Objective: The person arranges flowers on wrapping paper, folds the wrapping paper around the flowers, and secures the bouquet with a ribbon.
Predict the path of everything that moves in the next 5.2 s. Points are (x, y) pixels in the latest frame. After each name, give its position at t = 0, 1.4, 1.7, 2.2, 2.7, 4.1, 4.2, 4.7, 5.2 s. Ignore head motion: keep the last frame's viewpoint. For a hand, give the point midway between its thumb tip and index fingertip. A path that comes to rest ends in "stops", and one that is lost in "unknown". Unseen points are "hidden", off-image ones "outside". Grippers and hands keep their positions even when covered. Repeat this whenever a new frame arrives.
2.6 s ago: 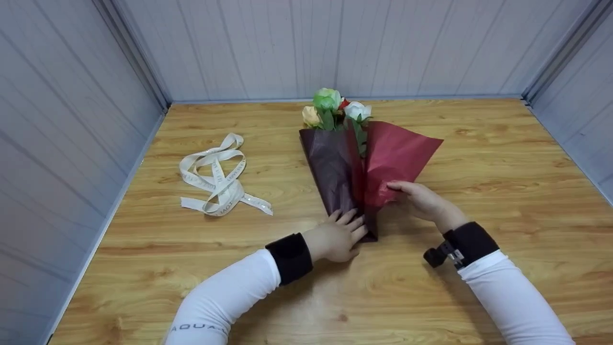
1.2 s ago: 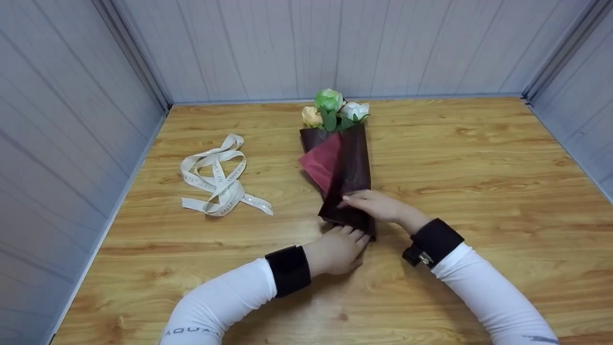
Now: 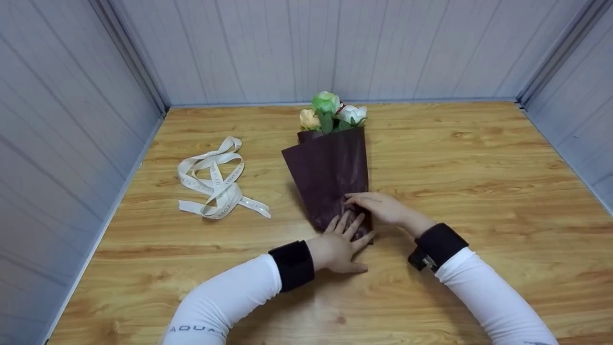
maroon wrapping paper: (333, 178) (336, 188) stops
left hand: (370, 248) (371, 269) unknown
right hand: (348, 199) (347, 206) (340, 190) (336, 187) (330, 175) (347, 148) (349, 150) (351, 191) (359, 207)

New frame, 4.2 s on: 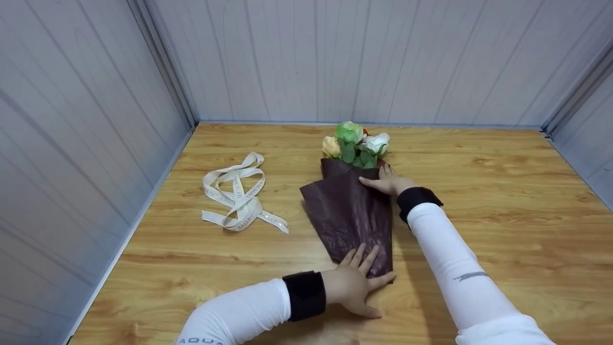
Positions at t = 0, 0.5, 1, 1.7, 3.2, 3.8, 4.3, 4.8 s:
left hand: (387, 294) (387, 294) (386, 295) (388, 295) (342, 182) (349, 198) (354, 238) (363, 257)
right hand: (368, 171) (368, 212) (376, 228) (380, 192) (347, 253) (342, 262) (347, 260) (358, 263)

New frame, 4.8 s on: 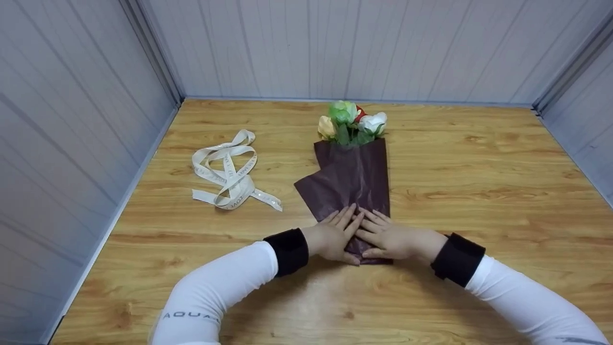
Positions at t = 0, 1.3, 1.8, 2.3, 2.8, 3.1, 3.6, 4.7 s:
maroon wrapping paper: (351, 190) (367, 188) (404, 170) (414, 154) (418, 148) (419, 148) (422, 149) (425, 154)
bunch of artificial roses: (351, 123) (363, 123) (408, 108) (418, 98) stops
left hand: (360, 235) (362, 228) (376, 218) (375, 218) (375, 219) (375, 218) (368, 218) (243, 197)
right hand: (355, 241) (362, 240) (394, 213) (401, 194) (403, 186) (404, 176) (402, 175) (369, 207)

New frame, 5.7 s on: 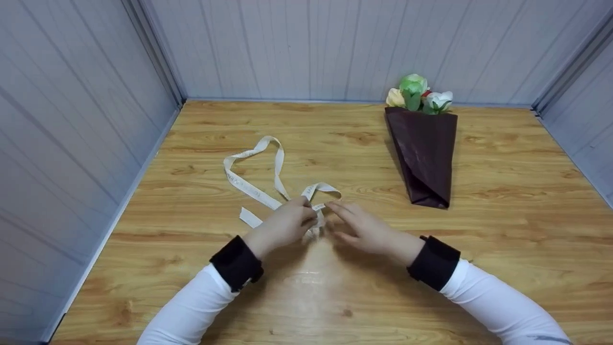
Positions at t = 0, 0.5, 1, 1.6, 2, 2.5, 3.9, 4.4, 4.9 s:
cream printed ribbon: (280, 196) (311, 204) (309, 212) (334, 212) (337, 202) (346, 199) (342, 224) stops
left hand: (314, 221) (310, 220) (260, 204) (232, 200) (221, 193) (228, 204) (209, 207) (264, 177) (336, 153)
right hand: (329, 216) (342, 233) (381, 222) (439, 223) (455, 190) (479, 195) (472, 212) unknown

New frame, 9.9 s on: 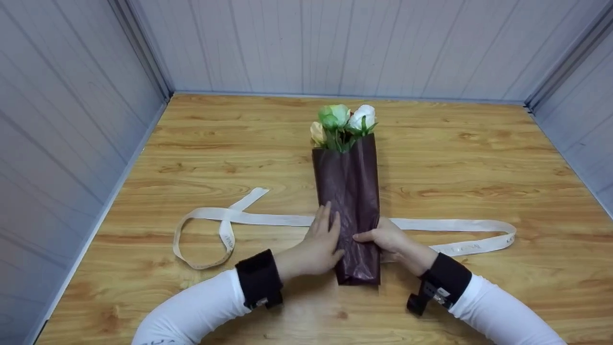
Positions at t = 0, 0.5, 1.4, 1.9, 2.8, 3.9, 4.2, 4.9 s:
cream printed ribbon: (305, 220) (305, 220) (305, 220) (304, 222) (299, 227) (290, 234) stops

